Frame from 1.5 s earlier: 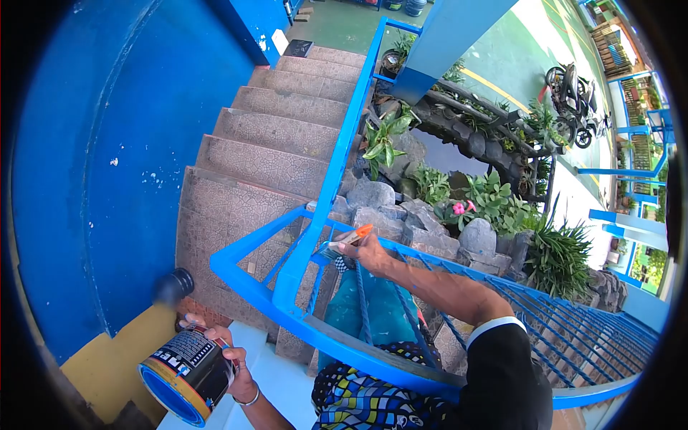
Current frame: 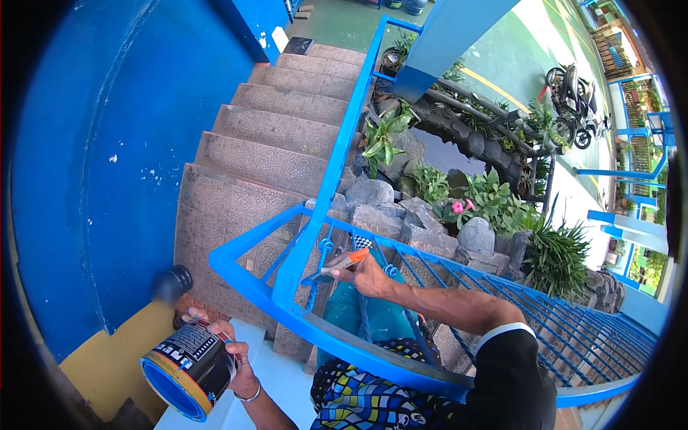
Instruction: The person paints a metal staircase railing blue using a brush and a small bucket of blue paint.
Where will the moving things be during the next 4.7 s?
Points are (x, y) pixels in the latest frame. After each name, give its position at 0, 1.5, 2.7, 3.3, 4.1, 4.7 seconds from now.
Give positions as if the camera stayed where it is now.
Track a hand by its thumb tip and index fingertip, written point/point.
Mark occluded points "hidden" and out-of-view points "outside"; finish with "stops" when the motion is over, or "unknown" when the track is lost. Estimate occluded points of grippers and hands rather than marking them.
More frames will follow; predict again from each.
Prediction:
black can of blue paint: (187, 371) (190, 372) (192, 364) (190, 348) (187, 336) (185, 329)
paintbrush with orange-tipped handle: (335, 266) (345, 262) (347, 277) (334, 245) (358, 265) (349, 277)
left hand: (184, 361)/(183, 314) (184, 358)/(182, 318) (189, 359)/(190, 303) (187, 342)/(191, 289) (185, 328)/(189, 280) (189, 319)/(193, 273)
right hand: (332, 272)/(328, 267) (342, 260)/(347, 259) (341, 274)/(343, 274) (330, 242)/(335, 245) (355, 261)/(356, 260) (347, 276)/(350, 273)

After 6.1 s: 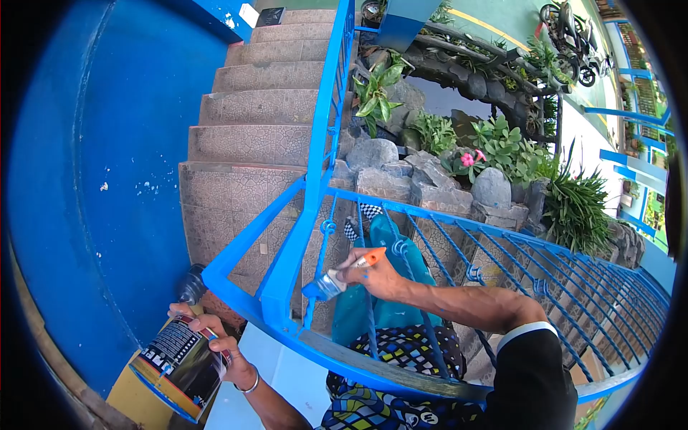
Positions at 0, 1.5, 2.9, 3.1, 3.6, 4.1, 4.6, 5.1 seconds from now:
black can of blue paint: (178, 368) (182, 377) (185, 381) (184, 382) (189, 396) (210, 417) outside outside
paintbrush with orange-tipped handle: (343, 275) (312, 271) (341, 274) (338, 244) (369, 273) (364, 217) (319, 428) hidden
left hand: (176, 358)/(168, 310) (177, 368)/(169, 321) (181, 370)/(171, 331) (181, 372)/(171, 330) (183, 385)/(170, 348) (204, 410)/(191, 374) outside/(199, 404) outside
right hand: (340, 274)/(343, 271) (313, 288)/(306, 275) (338, 275)/(337, 268) (334, 245)/(336, 240) (366, 279)/(366, 265) (356, 261)/(348, 208) unknown

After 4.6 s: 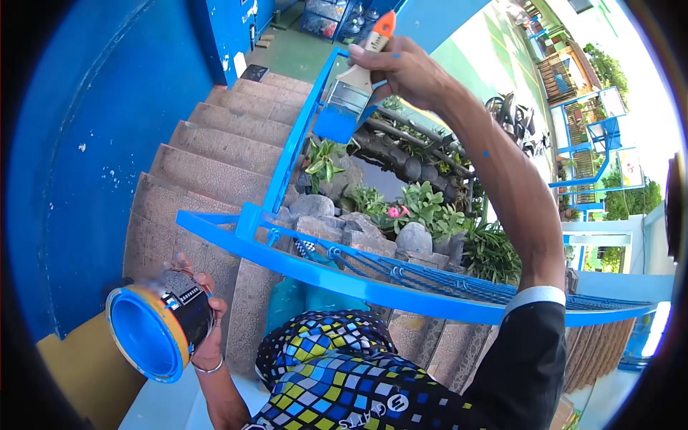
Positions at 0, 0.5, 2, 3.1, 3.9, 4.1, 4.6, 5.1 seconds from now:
black can of blue paint: (159, 326) (190, 316) (242, 287) (149, 285) (145, 267) stops
paintbrush with orange-tipped handle: (356, 80) (421, 398) (399, 216) (297, 197) (299, 206) (291, 197) (286, 202) (297, 209)
left hand: (151, 311)/(163, 261) (167, 297)/(187, 269) (204, 292)/(238, 255) (145, 271)/(155, 220) (142, 254)/(157, 209) (143, 254)/(158, 210) stops
right hand: (350, 52)/(347, 69) outside/(455, 320) (365, 270)/(388, 209) (291, 205)/(289, 196) (289, 221)/(284, 211) (283, 213)/(278, 202) (278, 215)/(274, 207) (292, 218)/(289, 210)

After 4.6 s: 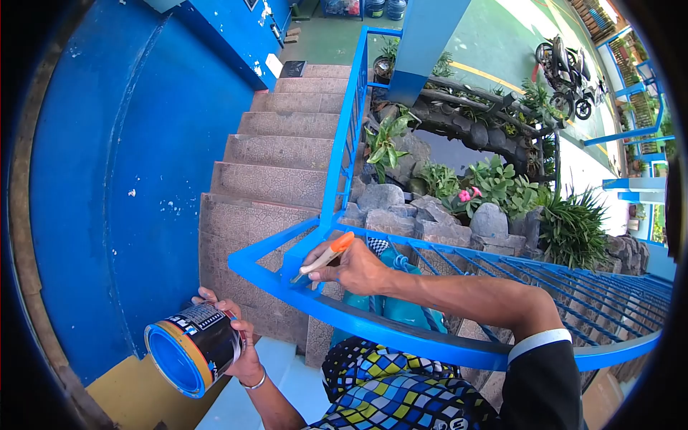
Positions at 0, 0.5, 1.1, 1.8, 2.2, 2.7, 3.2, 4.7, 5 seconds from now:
paintbrush with orange-tipped handle: (320, 260) (336, 263) (334, 258) (344, 265) (412, 262) (349, 281) (421, 277) (380, 281) (330, 245)
right hand: (312, 278)/(308, 267) (330, 275)/(327, 265) (330, 276)/(326, 264) (336, 288)/(329, 273) (412, 278)/(401, 265) (345, 285)/(337, 276) (420, 301)/(413, 282) (390, 305)/(377, 290) (320, 265)/(324, 251)

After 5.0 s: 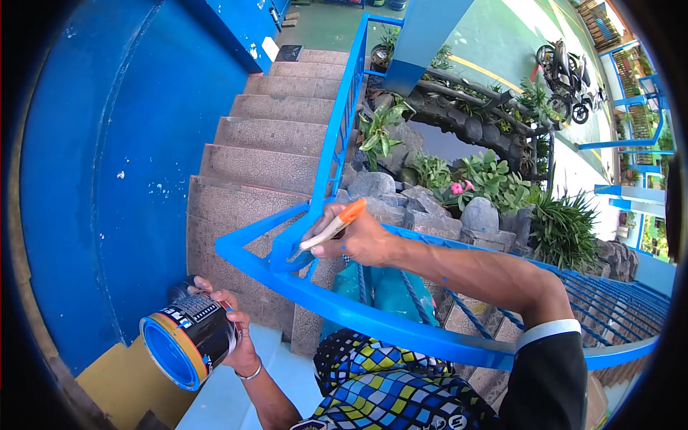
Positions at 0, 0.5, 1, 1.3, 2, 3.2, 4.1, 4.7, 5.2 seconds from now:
black can of blue paint: (187, 341) (187, 337) (202, 359) (262, 396) outside (577, 429) outside outside outside
paintbrush with orange-tipped handle: (324, 233) (439, 284) (612, 301) hidden hidden hidden (567, 285) (574, 299) (480, 286)
left hand: (184, 331)/(188, 286) (184, 324)/(188, 282) (198, 348)/(208, 300) (247, 391)/(288, 348) unknown
right hand: (313, 254)/(317, 239) (437, 308)/(439, 290) (597, 325)/(616, 293) unknown

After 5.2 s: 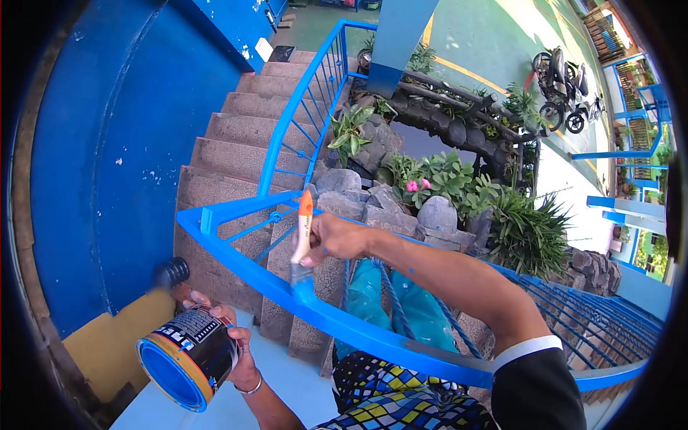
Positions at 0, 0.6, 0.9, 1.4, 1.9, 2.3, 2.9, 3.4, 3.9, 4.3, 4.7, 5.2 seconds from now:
black can of blue paint: (187, 358) (182, 354) (184, 352) (186, 346) (185, 344) (184, 347) (187, 347) (189, 347) (188, 344) (188, 348) (187, 352) (188, 356)
paintbrush with orange-tipped handle: (302, 246) (428, 287) (333, 262) (438, 297) (480, 313) (424, 286) (536, 327) (508, 325) (560, 326) (428, 299) (314, 256) (279, 230)
left hand: (181, 349)/(184, 300) (175, 348)/(176, 303) (178, 346)/(179, 301) (181, 340)/(185, 292) (182, 337)/(192, 280) (180, 338)/(189, 286) unknown
right hand: (302, 268)/(293, 251) (429, 319)/(408, 305) (339, 287)/(325, 274) (432, 330)/(418, 315) (485, 344)/(468, 332) (417, 317)/(402, 300) (540, 353)/(523, 343) (500, 356)/(486, 340) (561, 350)/(549, 340) (432, 330)/(415, 315) (317, 279)/(303, 264) (274, 251)/(268, 237)

